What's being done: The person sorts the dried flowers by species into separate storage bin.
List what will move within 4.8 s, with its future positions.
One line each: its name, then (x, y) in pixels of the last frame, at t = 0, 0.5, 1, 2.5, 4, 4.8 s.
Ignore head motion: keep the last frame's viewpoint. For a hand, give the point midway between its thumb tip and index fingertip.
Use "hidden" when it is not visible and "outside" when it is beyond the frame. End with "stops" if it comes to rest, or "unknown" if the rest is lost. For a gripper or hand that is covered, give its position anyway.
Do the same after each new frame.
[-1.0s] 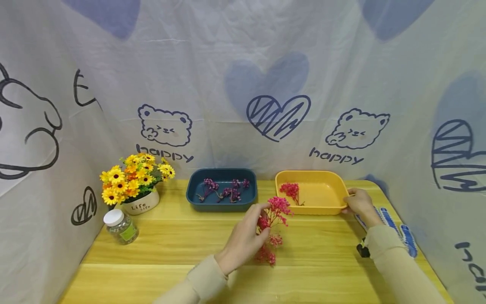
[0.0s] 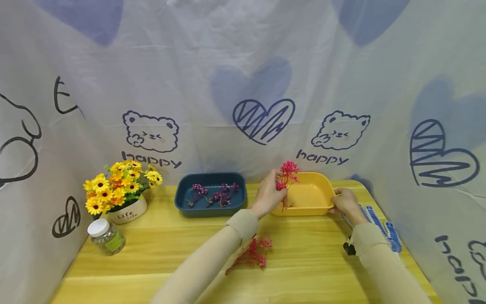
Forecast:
pink dried flower sprig: (287, 175) (287, 169) (295, 177) (289, 186) stops
pink dried flower sprig: (255, 253) (255, 253) (255, 253) (255, 253) (260, 253) (263, 241)
left hand: (281, 181) (283, 176) (289, 183) (276, 177) (254, 249) (254, 237)

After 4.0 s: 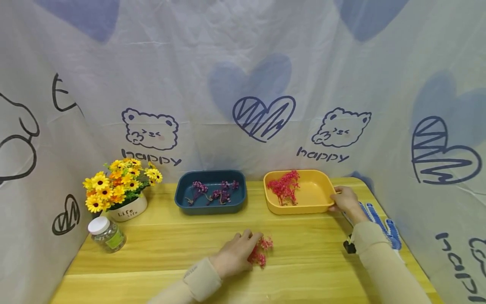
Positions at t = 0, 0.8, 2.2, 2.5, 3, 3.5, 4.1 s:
pink dried flower sprig: (260, 252) (262, 239) (278, 228) (285, 207) (290, 192) (296, 180) hidden
left hand: (254, 247) (254, 235) (276, 224) (283, 207) (287, 190) (291, 179) unknown

